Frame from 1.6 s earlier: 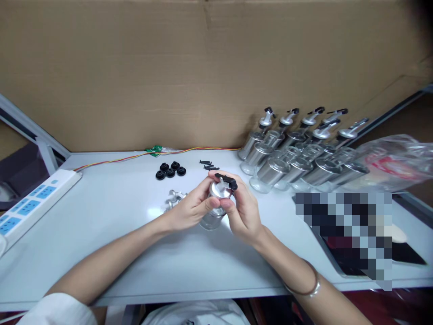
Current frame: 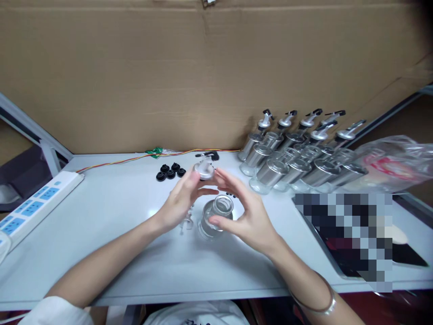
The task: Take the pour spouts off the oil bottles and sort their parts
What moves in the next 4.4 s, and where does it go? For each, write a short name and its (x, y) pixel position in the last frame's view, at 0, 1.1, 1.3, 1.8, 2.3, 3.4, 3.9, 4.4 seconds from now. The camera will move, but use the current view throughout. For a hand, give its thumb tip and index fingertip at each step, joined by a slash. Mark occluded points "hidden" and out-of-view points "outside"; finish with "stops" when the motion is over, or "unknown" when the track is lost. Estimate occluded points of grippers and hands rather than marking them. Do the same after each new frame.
glass oil bottle with steel sleeve: (215, 218) (291, 187) (291, 183) (289, 175) stops
silver pour spout: (205, 169) (180, 159) (181, 160) (179, 160) (187, 168) (202, 200) (213, 213) (198, 203)
black spout lever: (208, 154) (179, 145) (180, 147) (179, 146) (191, 156) (208, 196) (216, 197) (221, 180)
left hand: (199, 169)/(217, 175) (176, 159)/(195, 164) (177, 159)/(196, 164) (175, 158)/(195, 162) (183, 168)/(196, 176) (213, 213)/(204, 201) (221, 225)/(210, 215) (202, 213)/(199, 204)
right hand: (208, 214)/(213, 171) (294, 174)/(312, 159) (295, 171)/(310, 156) (289, 165)/(316, 145) (265, 173)/(309, 145) (203, 202)/(202, 193) (218, 187)/(213, 195) (228, 179)/(222, 174)

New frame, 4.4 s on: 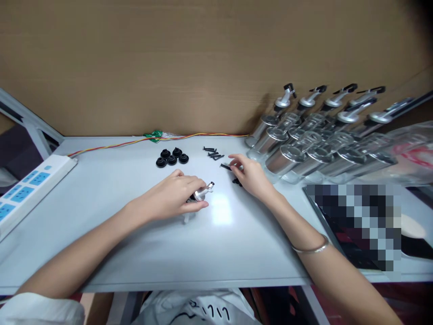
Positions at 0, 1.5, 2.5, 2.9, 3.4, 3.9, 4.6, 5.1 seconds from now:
silver pour spout: (202, 192) (210, 185) (202, 174) (202, 173) (201, 175) (207, 187) (217, 198) (221, 200)
small black spout cap: (212, 184) (220, 183) (250, 159) (244, 169) (245, 182) stops
black round stopper: (196, 196) hidden hidden hidden hidden (201, 188) (210, 197) (213, 199)
left hand: (207, 203)/(203, 194) (208, 189)/(210, 181) (200, 180)/(201, 173) (200, 180)/(201, 173) (200, 180)/(201, 174) (207, 194)/(208, 186) (210, 198)/(208, 196) (214, 201)/(202, 203)
right hand: (234, 166)/(228, 161) (224, 182)/(223, 193) (250, 160)/(260, 160) (247, 167)/(245, 169) (250, 183)/(247, 183) (219, 190)/(219, 181) (218, 193)/(226, 207) (221, 199)/(220, 212)

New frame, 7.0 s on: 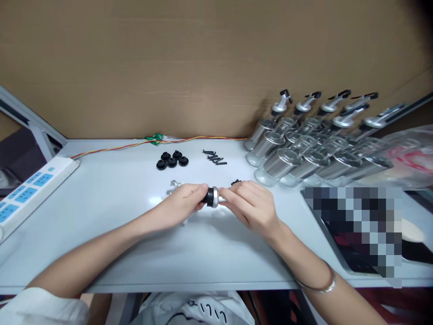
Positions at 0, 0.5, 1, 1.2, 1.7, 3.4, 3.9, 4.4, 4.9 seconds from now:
silver pour spout: (216, 197) (224, 190) (217, 185) (213, 186) (205, 203) (199, 200) (199, 200) (199, 200) hidden
black round stopper: (209, 196) (193, 171) (171, 172) stops
glass oil bottle with steel sleeve: (323, 143) (323, 143) (323, 143) (323, 143) (323, 143) (323, 143) (300, 161) (239, 208) (233, 208)
silver pour spout: (342, 122) (342, 122) (342, 122) (342, 122) (342, 122) (342, 122) (332, 134) (300, 172) (251, 195)
black spout lever: (357, 109) (357, 109) (357, 109) (357, 109) (357, 109) (357, 109) (352, 119) hidden (267, 190)
left hand: (209, 184)/(199, 204) (189, 167)/(182, 177) (168, 171)/(174, 171) (168, 170)/(176, 167) (171, 172)/(174, 170) (177, 202)/(174, 187) (168, 206)/(172, 189) (194, 209)/(200, 183) (248, 208)/(255, 176)
right hand: (222, 200)/(219, 196) (231, 192)/(226, 198) (223, 191)/(218, 190) (220, 192)/(214, 189) (214, 201)/(207, 200) (352, 106)/(397, 82) unknown

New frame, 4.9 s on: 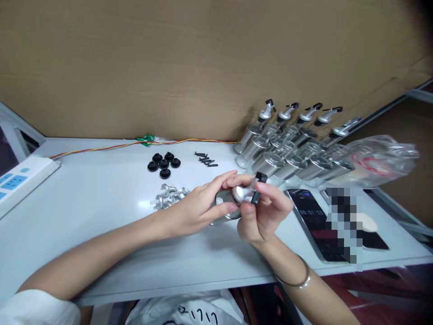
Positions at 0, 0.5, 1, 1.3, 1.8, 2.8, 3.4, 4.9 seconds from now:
glass oil bottle with steel sleeve: (226, 206) (225, 213) (227, 217) (229, 221) (232, 218) (220, 222) (282, 197) (377, 104)
silver pour spout: (244, 192) (239, 198) (235, 204) (244, 215) (268, 207) (226, 180) (204, 158) (203, 158)
black spout lever: (258, 187) (251, 194) (248, 204) (265, 219) (299, 203) (231, 167) (198, 139) (198, 141)
left hand: (239, 205)/(245, 176) (240, 209)/(249, 193) (235, 218)/(245, 194) (243, 226)/(261, 201) (241, 232)/(253, 207) (223, 185)/(223, 172) (196, 157)/(207, 147) (196, 158)/(206, 147)
right hand: (244, 207)/(260, 190) (237, 216)/(229, 186) (236, 224)/(226, 192) (247, 243)/(232, 201) (274, 233)/(269, 196) (219, 217)/(243, 172) (278, 189)/(311, 166) (363, 93)/outside

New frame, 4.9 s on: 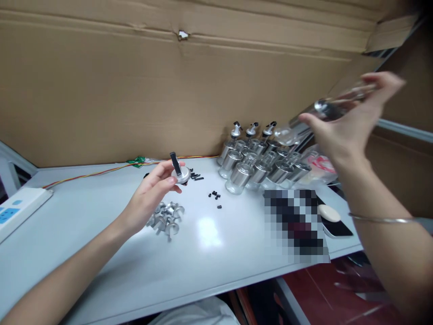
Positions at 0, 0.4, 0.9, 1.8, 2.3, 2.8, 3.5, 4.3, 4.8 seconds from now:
glass oil bottle with steel sleeve: (301, 125) (275, 146) (270, 153) (266, 155) stops
silver pour spout: (181, 174) (175, 171) (177, 173) (181, 208) (184, 219) (185, 226) (182, 215) (176, 202) (178, 204)
black spout lever: (175, 162) (162, 156) (165, 159) (186, 200) (190, 207) (192, 210) (188, 193) (207, 183) (201, 181)
left hand: (175, 175)/(184, 165) (168, 170)/(179, 163) (170, 171)/(179, 166) (180, 206)/(181, 213) (190, 231)/(186, 222) (189, 234)/(190, 229) (185, 218)/(183, 210) (176, 207)/(178, 200) (177, 208)/(180, 203)
right hand: (291, 118)/(343, 85) (263, 138)/(285, 120) (263, 154)/(267, 143) (182, 207)/(183, 199) (184, 221)/(192, 214) (190, 216)/(195, 222) (195, 192)/(192, 198) (217, 184)/(210, 185) (209, 183)/(202, 184)

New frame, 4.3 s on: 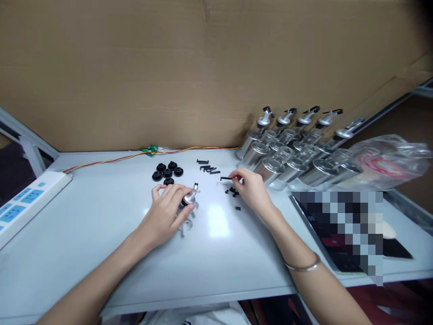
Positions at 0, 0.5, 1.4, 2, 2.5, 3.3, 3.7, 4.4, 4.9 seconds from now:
small black spout cap: (238, 208) (238, 208) (237, 204) (242, 193) (237, 195) (235, 195) hidden hidden hidden
silver pour spout: (190, 198) (192, 200) (192, 199) (194, 202) (194, 203) (194, 204) (198, 208) (207, 218) (212, 223)
black spout lever: (226, 179) (218, 177) stops
left hand: (190, 203)/(192, 196) (192, 205)/(194, 199) (191, 206)/(195, 198) (193, 209)/(197, 200) (194, 209)/(197, 200) (194, 211)/(199, 200) (199, 214)/(201, 205) (206, 227)/(208, 217) (211, 230)/(216, 222)
right hand: (235, 180)/(228, 180) (227, 178)/(217, 178) (242, 206)/(239, 208) (246, 193)/(244, 195) (245, 199)/(240, 198) (232, 199)/(227, 191) (223, 193)/(218, 183) (211, 204)/(217, 216) (220, 200)/(227, 219)

